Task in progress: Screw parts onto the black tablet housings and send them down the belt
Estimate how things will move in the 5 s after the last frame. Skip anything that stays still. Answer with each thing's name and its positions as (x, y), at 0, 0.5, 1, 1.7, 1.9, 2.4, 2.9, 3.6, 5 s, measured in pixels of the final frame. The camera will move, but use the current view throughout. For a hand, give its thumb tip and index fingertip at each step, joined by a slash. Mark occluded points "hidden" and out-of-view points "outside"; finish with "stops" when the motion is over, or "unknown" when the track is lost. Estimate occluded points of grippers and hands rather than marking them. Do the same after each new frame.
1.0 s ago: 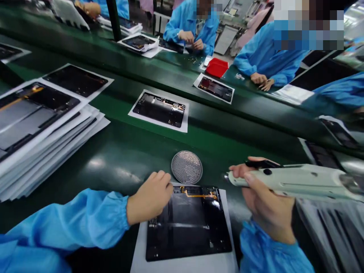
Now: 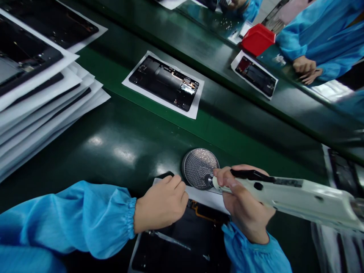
white electric screwdriver: (290, 197) (341, 257) (314, 263) (289, 245) (287, 246) (326, 257) (289, 214) (287, 212) hidden
black tablet housing on white sheet: (182, 239) (184, 236) (180, 233) (180, 235) (180, 237) (182, 234) (181, 236) (182, 234) (181, 232)
left hand: (178, 199)/(177, 201) (184, 196)/(182, 200) (191, 197)/(185, 196) (188, 212)/(186, 204) (189, 213)/(186, 204) (189, 212)/(190, 203) (190, 212)/(191, 203) (189, 213)/(190, 202) (184, 201)/(182, 198)
right hand: (229, 176)/(238, 169) (261, 213)/(280, 204) (227, 216)/(236, 201) (219, 205)/(228, 200) (219, 207)/(226, 203) (238, 206)/(254, 200) (227, 184)/(238, 179) (227, 185)/(238, 180) unknown

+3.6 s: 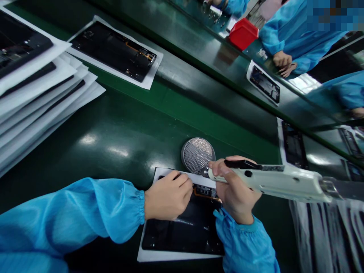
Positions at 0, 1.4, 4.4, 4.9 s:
black tablet housing on white sheet: (184, 218) (182, 214) (172, 90) (172, 90)
black tablet housing on white sheet: (294, 146) (294, 146) hidden (268, 138)
left hand: (190, 198)/(190, 189) (184, 188)/(182, 185) unknown

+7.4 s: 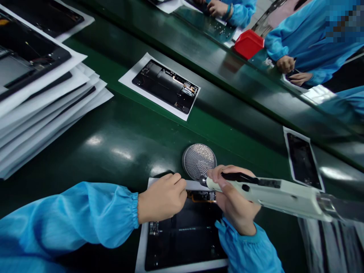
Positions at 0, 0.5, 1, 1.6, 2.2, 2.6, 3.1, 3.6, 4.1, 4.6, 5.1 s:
white electric screwdriver: (273, 194) (316, 229) (283, 220) (270, 219) (268, 218) (264, 221) (300, 206) (280, 196) (273, 194) (293, 220) (268, 217)
left hand: (180, 192)/(178, 196) (183, 191)/(182, 192) (189, 193)/(183, 193) (188, 200)/(183, 198) (188, 201)/(184, 198) (187, 202)/(182, 200) (186, 204)/(188, 195) (187, 214)/(191, 196) stops
right hand: (219, 179)/(225, 173) (241, 194)/(253, 187) (219, 195)/(226, 186) (214, 196)/(219, 188) (212, 195)/(217, 187) (207, 195)/(214, 193) (239, 184)/(251, 175) (223, 179)/(233, 171) (221, 177)/(230, 172) (233, 195)/(241, 185) (212, 197)/(215, 187)

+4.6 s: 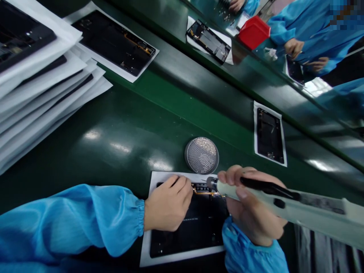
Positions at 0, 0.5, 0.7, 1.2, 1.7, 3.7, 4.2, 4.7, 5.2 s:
white electric screwdriver: (301, 211) (275, 207) (271, 206) (262, 212) (344, 190) (350, 166) outside outside (337, 209)
black tablet housing on white sheet: (188, 218) (187, 219) (187, 219) (186, 217) (178, 200) (155, 69) stops
black tablet housing on white sheet: (270, 135) (270, 135) (270, 135) (270, 135) (270, 135) hidden (261, 138) (238, 271) (195, 226)
left hand: (189, 207)/(193, 187) (190, 207)/(192, 187) (191, 207)/(193, 187) (190, 207)/(191, 188) (183, 184)/(185, 176) unknown
right hand: (238, 187)/(248, 177) (217, 189)/(221, 180) (215, 189)/(218, 180) (207, 190)/(210, 187) (276, 167)/(289, 160) (336, 172)/(342, 157) outside unknown

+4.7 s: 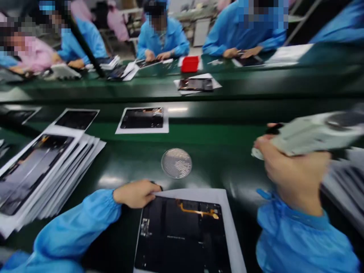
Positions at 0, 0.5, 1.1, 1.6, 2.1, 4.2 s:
white electric screwdriver: (260, 146) (212, 163) (202, 161) (199, 162) (200, 173) (195, 180)
black tablet housing on white sheet: (182, 235) (164, 217) (158, 211) (160, 214) (168, 223) (168, 224)
left hand: (155, 197)/(157, 200) (154, 192)/(162, 194) (159, 189)/(163, 188) (158, 193)/(163, 191) (171, 192)/(173, 195) (174, 201)/(173, 201)

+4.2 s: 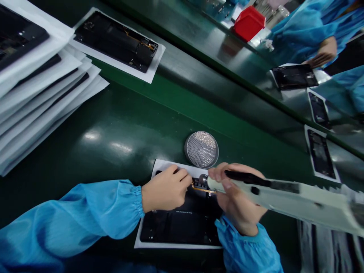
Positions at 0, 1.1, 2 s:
white electric screwdriver: (287, 199) (279, 171) (278, 171)
right hand: (223, 177)/(232, 169) (227, 157)/(235, 153) (226, 157)/(233, 154)

